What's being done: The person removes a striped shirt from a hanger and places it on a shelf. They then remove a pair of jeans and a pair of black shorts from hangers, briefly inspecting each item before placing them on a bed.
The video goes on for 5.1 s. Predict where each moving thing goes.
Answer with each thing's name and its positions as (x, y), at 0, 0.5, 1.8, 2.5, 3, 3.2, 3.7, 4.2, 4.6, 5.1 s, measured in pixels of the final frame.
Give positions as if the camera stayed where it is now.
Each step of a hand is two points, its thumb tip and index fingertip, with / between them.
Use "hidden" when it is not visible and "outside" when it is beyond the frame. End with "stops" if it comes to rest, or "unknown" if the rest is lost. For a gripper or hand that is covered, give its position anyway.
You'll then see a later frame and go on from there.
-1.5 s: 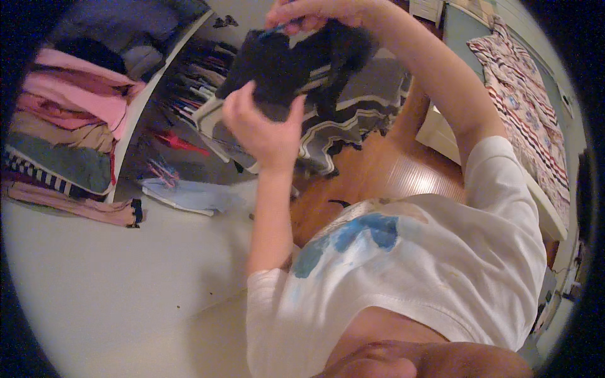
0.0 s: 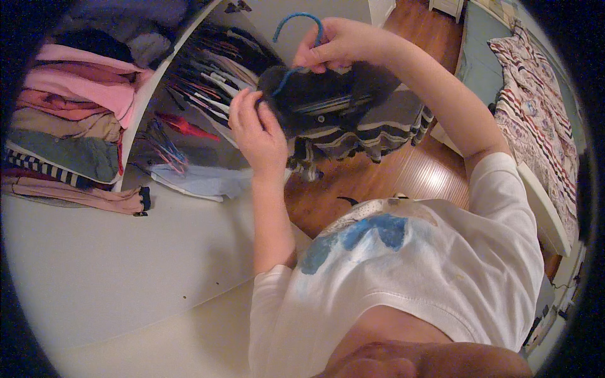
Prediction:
gray striped collared sweater: (331, 113) (322, 119) (297, 131) (288, 123) (313, 97) (309, 96) (307, 106) (300, 111) (292, 93) (294, 104)
blue clothes hanger: (301, 66) (296, 60) (272, 71) (225, 45) (236, 37) (231, 45) (235, 55) (235, 43) (236, 30) hidden
left hand: (269, 102)/(257, 92) (255, 101)/(242, 92) (233, 106)/(222, 106) (201, 86)/(186, 92) (301, 105)/(293, 93) (297, 105)/(294, 91) (333, 125)/(333, 122) (249, 156)/(241, 151) (206, 138)/(209, 134) (230, 127)/(221, 125)
right hand: (300, 66)/(304, 70) (348, 67)/(328, 51) (323, 61)/(335, 62) (268, 38)/(270, 29) (251, 28)/(274, 20) (241, 40)/(265, 27) (237, 57)/(262, 44) (243, 36)/(267, 26) (246, 14)/(278, 3) outside

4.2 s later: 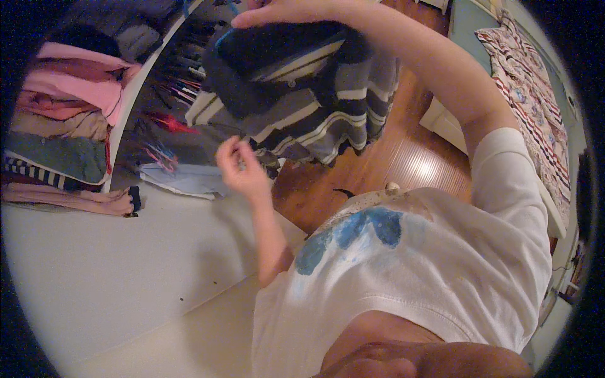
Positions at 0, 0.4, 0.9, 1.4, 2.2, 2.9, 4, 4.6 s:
gray striped collared sweater: (298, 94) (287, 79) (289, 90) (298, 71) (286, 82) (299, 95) (317, 119) (330, 106)
blue clothes hanger: (232, 26) (232, 15) hidden hidden hidden hidden (316, 8) outside
left hand: (244, 144)/(235, 139) (198, 130)/(201, 126) (223, 117)/(213, 116) (276, 158)/(271, 158) (315, 161)/(303, 151) (234, 199)/(239, 187) (222, 209)/(225, 195) (252, 181)/(257, 176)
right hand: (240, 19)/(264, 10) outside outside outside unknown

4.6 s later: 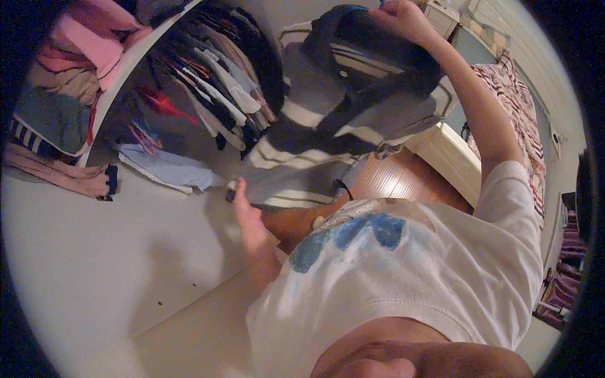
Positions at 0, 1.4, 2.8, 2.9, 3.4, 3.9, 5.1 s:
gray striped collared sweater: (340, 113) (300, 72) (293, 122) (300, 129) (282, 156) (271, 171) (211, 17)
blue clothes hanger: (373, 9) hidden (279, 28) (285, 37) (233, 115) (216, 126) outside
left hand: (240, 179)/(244, 175) (218, 194)/(222, 189) (257, 152)/(243, 148) (275, 165)/(259, 158) (221, 181)/(205, 168) (209, 147)/(191, 145) (140, 3)/(132, 1)
right hand: (374, 11)/(389, 23) outside outside/(271, 9) (283, 10)/(280, 22) (223, 114)/(239, 119) (222, 133)/(236, 137) outside

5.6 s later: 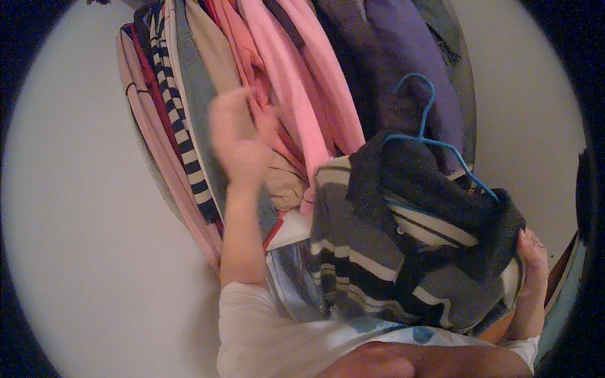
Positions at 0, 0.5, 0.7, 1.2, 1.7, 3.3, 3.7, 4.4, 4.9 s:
gray striped collared sweater: (411, 250) (431, 246) (429, 249) (423, 243) (431, 246) (392, 221) (402, 218) (429, 221) (405, 213)
blue clothes hanger: (421, 140) (433, 137) (422, 137) (413, 136) (401, 158) (404, 108) (432, 111) (470, 120) (433, 91)
navy and cream striped top: (180, 123) (192, 72) (219, 43) (235, 62) (176, 114) (176, 114) (219, 151) (279, 106) (238, 107)
dusty pink garment with black trim: (165, 156) (165, 156) (165, 156) (165, 156) (165, 156) (191, 176) (209, 173) (273, 167) (216, 123)
gray-green jacket with red cuff: (199, 104) (199, 104) (273, 144) (293, 136) (240, 158) (240, 158) (256, 162) (313, 141) (273, 112)
left hand: (271, 107)/(250, 93) (219, 103)/(202, 92) (260, 80)/(248, 70) (269, 89)/(242, 75) (371, 198)/(367, 172) (161, 112)/(149, 113) (192, 101)/(187, 102) (255, 66)/(222, 64) (179, 90)/(179, 86)
right hand: (520, 224)/(510, 212) (533, 207)/(527, 200) (527, 206)/(520, 201) (524, 190)/(514, 183) (515, 201)/(505, 193) (488, 138)/(485, 121) (498, 141)/(498, 124) (521, 153)/(524, 140) (502, 120)/(502, 109)

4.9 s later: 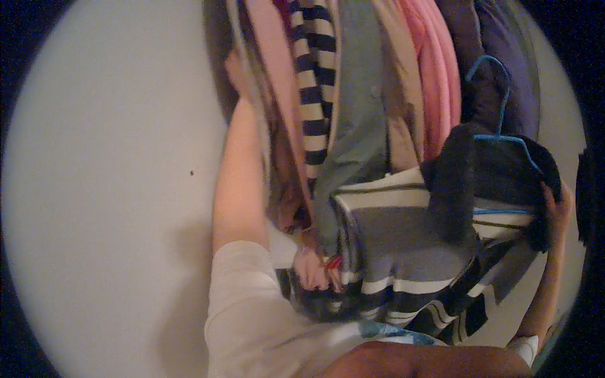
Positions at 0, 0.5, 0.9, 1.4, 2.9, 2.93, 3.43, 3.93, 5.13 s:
gray striped collared sweater: (440, 246) (429, 260) (451, 266) (448, 256) (449, 231) (443, 233) (507, 270) (454, 248) (299, 171)
blue clothes hanger: (499, 138) (468, 180) (486, 211) (475, 192) (371, 135) (361, 132) (428, 147) (400, 94) hidden
navy and cream striped top: (317, 85) (258, 98) (289, 56) (295, 79) (378, 83) stops
dusty pink garment with black trim: (282, 94) (224, 115) outside (268, 32) (350, 84) stops
gray-green jacket with red cuff: (359, 104) (316, 131) (345, 117) (350, 122) (436, 95) stops
left hand: (246, 46)/(246, 43) (228, 62)/(225, 61) (251, 57)/(245, 57) (277, 49)/(271, 48) (298, 218)/(291, 216) (294, 212)/(287, 212) (312, 164)/(315, 160) (335, 191)/(316, 172) (333, 336)/(327, 329)
right hand: (548, 189)/(551, 179) (529, 211)/(536, 196) (524, 236)/(533, 224) (527, 211)/(534, 198) (460, 144)/(458, 139) (457, 148)/(453, 147) (499, 265)/(489, 250) (501, 207)/(500, 207) outside

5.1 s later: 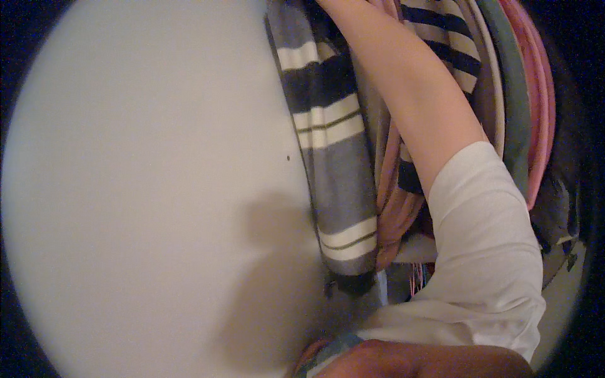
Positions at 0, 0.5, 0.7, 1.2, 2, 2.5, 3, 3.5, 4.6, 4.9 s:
gray striped collared sweater: (331, 142) (356, 129) (365, 120) (390, 104) (332, 162) (365, 200) (365, 200) (365, 200) hidden hidden
navy and cream striped top: (444, 43) (444, 43) (444, 43) (444, 43) (444, 43) (444, 43) (444, 43) (357, 123) (412, 193) (412, 193)
dusty pink garment with black trim: (395, 194) (395, 194) (395, 194) (395, 194) (395, 194) (395, 194) (395, 194) (336, 189) (340, 241) (340, 241)
gray-green jacket with red cuff: (512, 104) (512, 104) (512, 104) (512, 104) (512, 104) (512, 104) (512, 104) (386, 111) (440, 197) (440, 197)
left hand: (320, 298)/(321, 291) (328, 188)/(324, 181) (331, 152)/(325, 147) (364, 146)/(357, 141) (320, 370)/(325, 366) outside (431, 363)/(434, 340) (371, 187)/(386, 171) (441, 341)/(443, 327) (480, 281)/(462, 259)
right hand: outside outside outside outside (331, 166)/(333, 156) (388, 220)/(384, 212) (494, 342)/(493, 336) (489, 368)/(488, 366) outside outside

